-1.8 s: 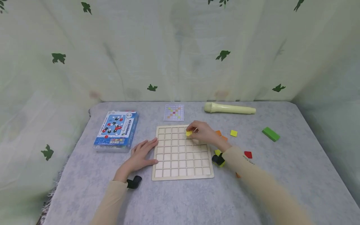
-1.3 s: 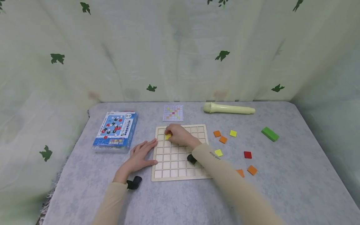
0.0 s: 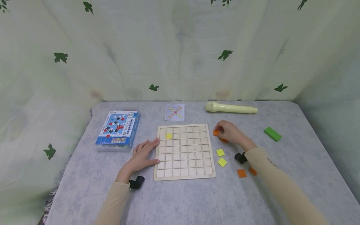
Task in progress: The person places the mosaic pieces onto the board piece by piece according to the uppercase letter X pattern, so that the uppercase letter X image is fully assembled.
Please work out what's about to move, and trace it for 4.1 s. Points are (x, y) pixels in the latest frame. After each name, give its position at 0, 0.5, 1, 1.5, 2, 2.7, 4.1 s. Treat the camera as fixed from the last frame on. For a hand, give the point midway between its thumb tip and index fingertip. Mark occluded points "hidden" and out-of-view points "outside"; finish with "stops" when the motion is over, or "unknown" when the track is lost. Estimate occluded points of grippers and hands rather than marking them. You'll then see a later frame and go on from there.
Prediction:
orange square tile: (216, 133) (198, 135) stops
yellow square tile: (235, 133) (235, 133) (235, 133) (234, 133) (233, 132) (179, 141) (176, 142)
right hand: (211, 133) (193, 135) (202, 130) (229, 133) (228, 132) (176, 141) (215, 139)

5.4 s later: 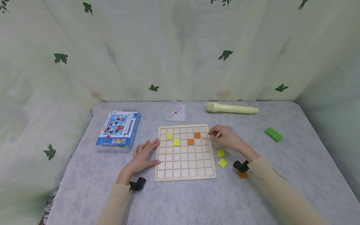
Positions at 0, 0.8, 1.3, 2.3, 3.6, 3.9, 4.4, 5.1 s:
red square tile: hidden (246, 152) (202, 147) (184, 149) stops
orange square tile: (242, 175) (242, 175) hidden hidden (239, 170) (239, 171) (239, 169) (190, 158)
right hand: (205, 137) (240, 152) (196, 148) (202, 145) (232, 168) (229, 167) (233, 170) (186, 159)

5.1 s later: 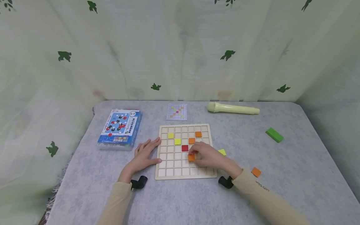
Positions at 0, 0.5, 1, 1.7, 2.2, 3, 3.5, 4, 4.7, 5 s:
orange square tile: (191, 157) (178, 156) stops
yellow square tile: (222, 152) (222, 152) (222, 152) (222, 153) (200, 153) (193, 155) stops
orange square tile: (256, 172) (256, 172) (256, 172) (256, 172) (256, 172) (256, 172) (256, 170) (222, 159) (172, 165) (170, 164)
right hand: (187, 158) (173, 156) (175, 155) (216, 153) (194, 154) (221, 156) (247, 172) (215, 161) (166, 165) (164, 164)

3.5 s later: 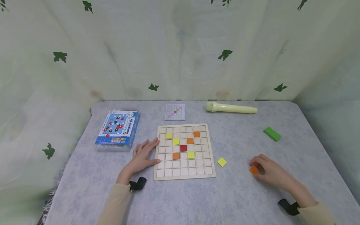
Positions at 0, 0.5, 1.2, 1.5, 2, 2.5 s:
orange square tile: (254, 169) (221, 159) (170, 165) stops
right hand: (245, 171) (213, 161) (164, 165) (163, 164) (206, 160) (217, 165)

